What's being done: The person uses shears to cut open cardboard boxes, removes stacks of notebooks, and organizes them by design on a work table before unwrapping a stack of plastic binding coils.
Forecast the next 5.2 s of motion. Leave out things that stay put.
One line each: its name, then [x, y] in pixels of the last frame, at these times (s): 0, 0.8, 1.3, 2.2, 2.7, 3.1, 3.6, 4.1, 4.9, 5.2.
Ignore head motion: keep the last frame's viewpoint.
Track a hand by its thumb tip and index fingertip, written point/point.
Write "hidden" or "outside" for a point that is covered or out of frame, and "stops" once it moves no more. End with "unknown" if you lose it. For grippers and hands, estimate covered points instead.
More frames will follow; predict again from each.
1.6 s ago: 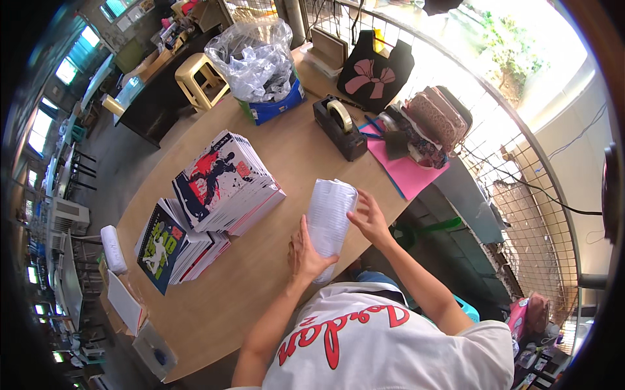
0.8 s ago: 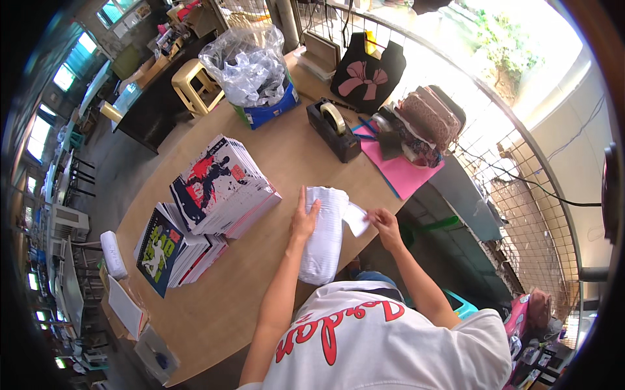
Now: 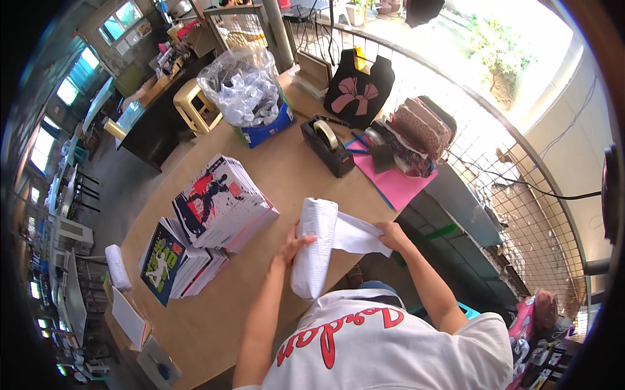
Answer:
white paper wrapper: [320, 244] [322, 238] [327, 238] [340, 224] [368, 218] [380, 223] [373, 217] [366, 202] [382, 191] [369, 194]
bundle of black binding coils: hidden hidden [321, 225] [308, 223] [319, 220] [328, 220] [331, 219] [328, 207] [333, 215] [325, 214]
left hand: [315, 242]/[300, 220] [318, 215]/[295, 212] [312, 220]/[297, 217] [314, 229]/[294, 223] [321, 246]/[328, 206] [320, 246]/[328, 205] [322, 239]/[342, 198] [324, 222]/[336, 189] [333, 239]/[345, 193] [323, 236]/[332, 194]
right hand: [375, 241]/[368, 225] [332, 216]/[334, 217] [370, 218]/[367, 224] [332, 210]/[337, 209] [375, 199]/[378, 200] [402, 217]/[404, 217] [378, 249]/[378, 245] [343, 232]/[337, 225] [378, 191]/[379, 196] [423, 190]/[417, 190]

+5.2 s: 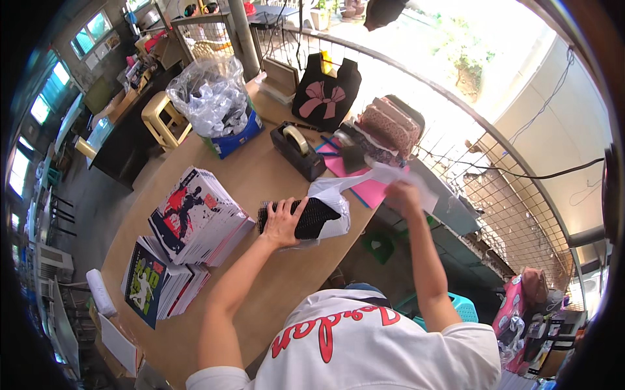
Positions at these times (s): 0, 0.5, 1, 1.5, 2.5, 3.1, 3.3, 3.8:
white paper wrapper: [342, 195] [353, 188] [366, 182] [382, 179] [446, 130] [383, 249] [362, 237] [295, 231]
bundle of black binding coils: [301, 218] [299, 231] [311, 218] [312, 206] [299, 201] [298, 215] stops
left hand: [300, 241]/[306, 198] [294, 240]/[305, 215] [298, 233]/[312, 204] [296, 232]/[312, 191] [319, 233]/[329, 196] [334, 241]/[315, 199] [383, 266]/[350, 204] [321, 218]/[304, 222]
right hand: [395, 186]/[390, 187] [340, 201]/[343, 197] [359, 184]/[363, 182] [363, 177]/[364, 182] [418, 170]/[421, 161] [429, 226]/[429, 223] [392, 232]/[384, 227] [387, 250]/[348, 219]

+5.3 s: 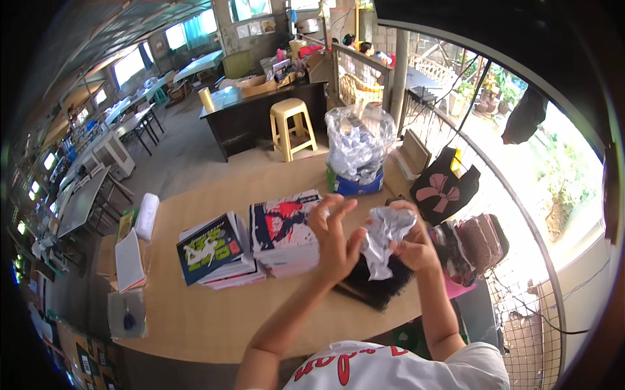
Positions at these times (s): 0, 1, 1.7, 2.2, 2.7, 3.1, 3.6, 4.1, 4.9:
white paper wrapper: [387, 234] [349, 137] [372, 145] hidden hidden hidden hidden hidden hidden
bundle of black binding coils: [373, 281] [373, 281] [373, 281] [373, 281] [373, 281] [368, 275] [375, 284] [381, 271] [378, 251]
black tape dispenser: [400, 225] [400, 225] [400, 225] [400, 225] [400, 225] [400, 225] [402, 224] [387, 219] [388, 214]
left hand: [355, 221]/[347, 202] [346, 135]/[327, 111] [377, 146]/[374, 139] [368, 130]/[375, 114] [351, 311]/[347, 309] [362, 285]/[357, 285] [366, 276]/[369, 285] [363, 259]/[367, 270] [378, 274]/[377, 273]
right hand: [400, 230]/[403, 195] [364, 145]/[364, 132] [391, 103]/[381, 97] [404, 112]/[405, 92] [406, 260]/[406, 251] [370, 243]/[378, 243] [402, 249]/[423, 230] [405, 236]/[409, 208] [394, 240]/[398, 229]

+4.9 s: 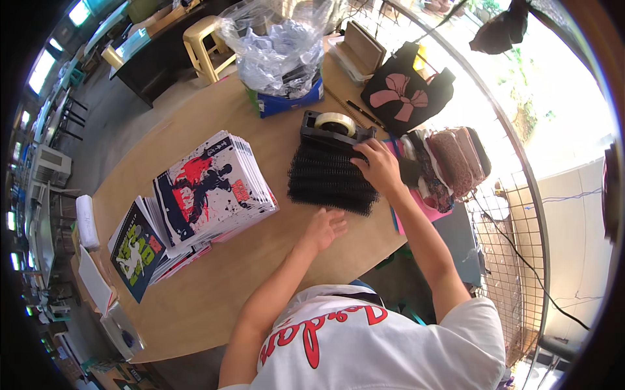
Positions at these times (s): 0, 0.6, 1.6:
single black binding coil: hidden [333, 219] [297, 268]
left hand: [338, 210]/[336, 207] [317, 235]/[314, 226] [296, 274]/[296, 266]
right hand: [350, 167]/[353, 151] [343, 222]/[343, 222] [322, 266]/[316, 261]

